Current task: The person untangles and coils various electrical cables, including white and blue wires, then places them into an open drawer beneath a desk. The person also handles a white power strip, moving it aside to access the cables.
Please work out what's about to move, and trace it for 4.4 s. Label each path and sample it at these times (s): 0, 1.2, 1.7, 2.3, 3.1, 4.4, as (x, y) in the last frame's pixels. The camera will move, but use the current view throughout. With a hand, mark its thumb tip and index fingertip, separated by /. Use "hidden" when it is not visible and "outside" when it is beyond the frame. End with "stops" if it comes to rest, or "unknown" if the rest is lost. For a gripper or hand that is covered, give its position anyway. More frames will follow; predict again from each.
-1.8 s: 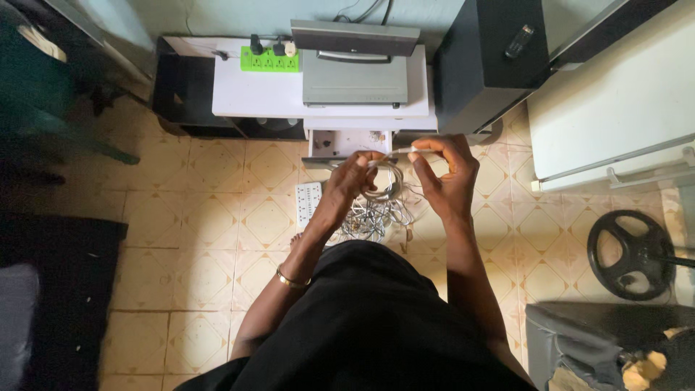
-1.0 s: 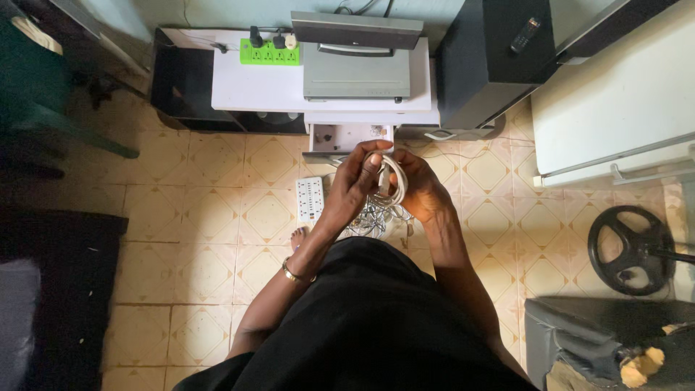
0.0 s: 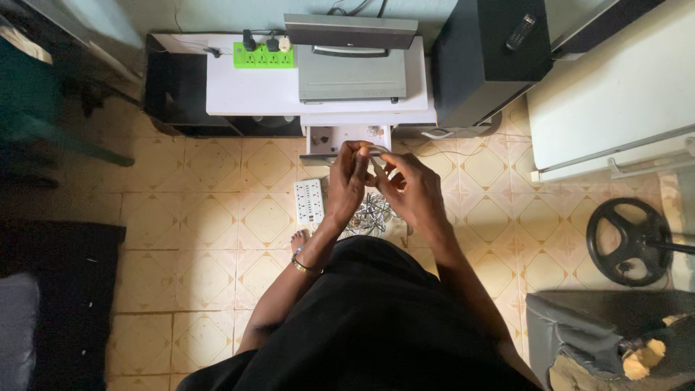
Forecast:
white cable: (375, 163) (405, 159) (402, 162) (410, 157) (385, 164) (363, 226)
left hand: (363, 149)/(370, 151) (378, 177)/(383, 153) (383, 185)/(387, 169) (381, 174)/(377, 166) (376, 157)/(382, 138) (351, 218)/(356, 211)
right hand: (381, 179)/(384, 155) (426, 156)/(422, 137) (422, 156)/(418, 139) (428, 152)/(427, 133) (401, 158)/(395, 139) (373, 226)/(373, 216)

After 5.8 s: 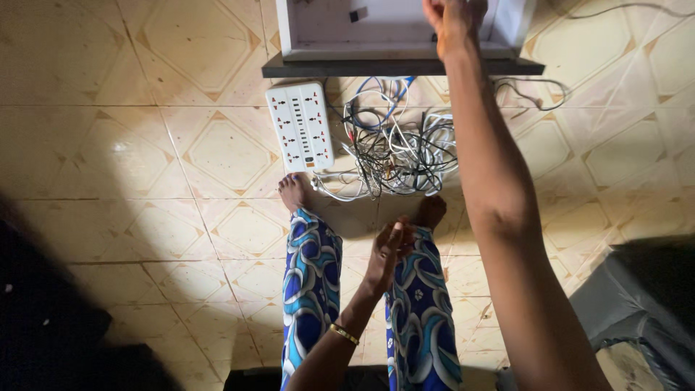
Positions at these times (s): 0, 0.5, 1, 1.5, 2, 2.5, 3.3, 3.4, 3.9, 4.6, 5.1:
white USB cable: (403, 143) (403, 143) (403, 143) (401, 143) (416, 274) outside hidden hidden hidden hidden hidden
left hand: (396, 229)/(407, 221) (391, 208)/(403, 204) (378, 201)/(388, 195) (369, 202)/(378, 196) (363, 301)/(357, 272) outside unknown

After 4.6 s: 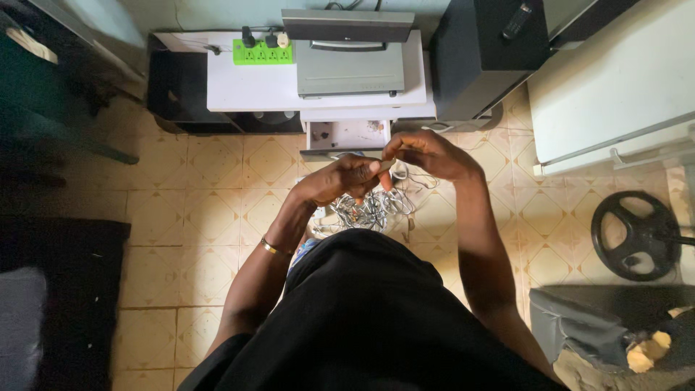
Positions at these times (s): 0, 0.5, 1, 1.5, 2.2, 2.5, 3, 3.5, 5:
white USB cable: (384, 167) (369, 143) (358, 153) (362, 150) (386, 164) (408, 165) (390, 184) (384, 167) (378, 159)
left hand: (377, 159)/(386, 187) (347, 126)/(360, 143) (330, 106)/(346, 111) (368, 142)/(376, 147) (382, 163)/(380, 162) (385, 185)/(382, 182) (388, 172)/(404, 195) (368, 141)/(376, 171) (385, 161)/(385, 162)
right hand: (394, 159)/(389, 160) (377, 148)/(375, 155) (361, 181)/(355, 181) (375, 176)/(371, 190) (426, 164)/(410, 176) (502, 138)/(476, 124) (446, 140)/(447, 126) (396, 156)/(387, 158) (391, 178)/(380, 188)

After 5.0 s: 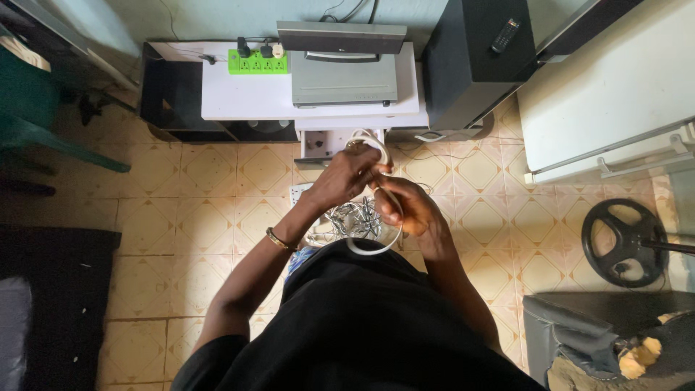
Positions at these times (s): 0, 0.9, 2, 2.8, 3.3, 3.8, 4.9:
white USB cable: (375, 161) (388, 181) (376, 171) (373, 156) (386, 160) (385, 153) (384, 162)
left hand: (382, 163)/(382, 163) (372, 158)/(377, 187) (372, 147)/(381, 156) (351, 133)/(363, 150) (369, 140)/(380, 158) (372, 149)/(375, 156) (358, 141)/(363, 163)
right hand: (387, 180)/(376, 190) (393, 182)/(386, 155) (386, 157)/(377, 140) (415, 170)/(409, 163) (398, 158)/(390, 141) (382, 173)/(390, 142) (396, 170)/(396, 153)

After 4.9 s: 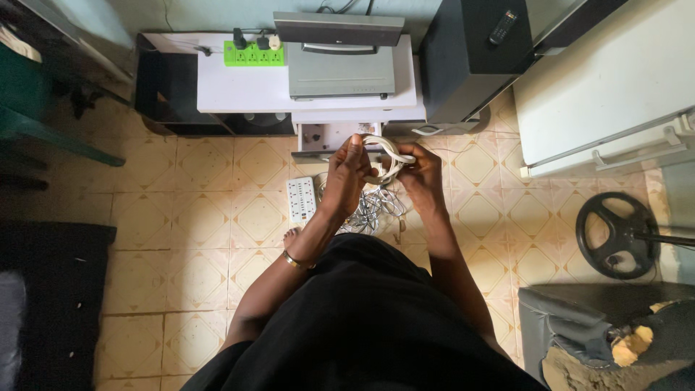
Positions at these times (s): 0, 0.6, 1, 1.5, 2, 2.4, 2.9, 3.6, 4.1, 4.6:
white USB cable: (381, 159) (379, 157) (378, 165) (374, 171) (369, 170) (377, 169) (377, 168) (384, 171) (383, 174) (382, 181)
left hand: (354, 137)/(360, 159) (351, 140)/(363, 154) (350, 153)/(372, 153) (371, 158)/(376, 154) (360, 146)/(360, 148) (362, 149)/(365, 153) (362, 155)/(376, 150) (371, 163)/(375, 155) (372, 165)/(378, 160) (378, 164)/(384, 160)
right hand: (393, 166)/(392, 149) (384, 179)/(385, 146) (383, 177)/(390, 139) (381, 185)/(387, 144) (383, 175)/(386, 167) (408, 172)/(411, 163) (391, 168)/(384, 157) (398, 157)/(391, 151) (396, 151)/(385, 152) (390, 155)/(378, 150)

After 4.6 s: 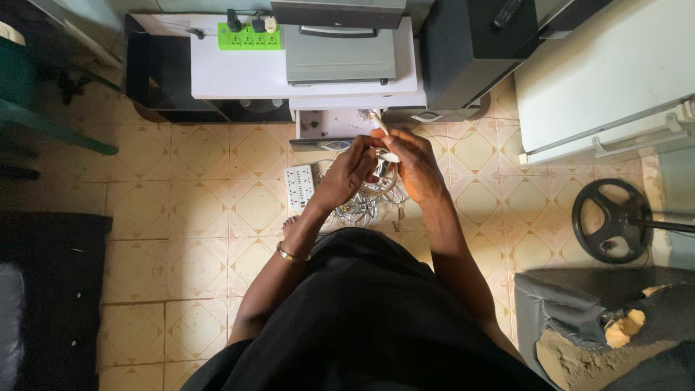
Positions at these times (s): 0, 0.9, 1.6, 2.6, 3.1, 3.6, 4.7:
white USB cable: (381, 168) (371, 158) (376, 168) (379, 165) (371, 164) (384, 167) (386, 164)
left hand: (376, 152)/(383, 147) (364, 141)/(374, 142) (378, 158)/(381, 153) (368, 140)/(370, 146) (366, 143)/(368, 147) (373, 152)/(375, 160) (372, 149)/(377, 151)
right hand: (389, 141)/(376, 137) (388, 163)/(380, 147) (372, 145)/(369, 138) (398, 166)/(388, 148) (378, 154)/(377, 139) (405, 121)/(407, 104) (381, 167)/(385, 139)

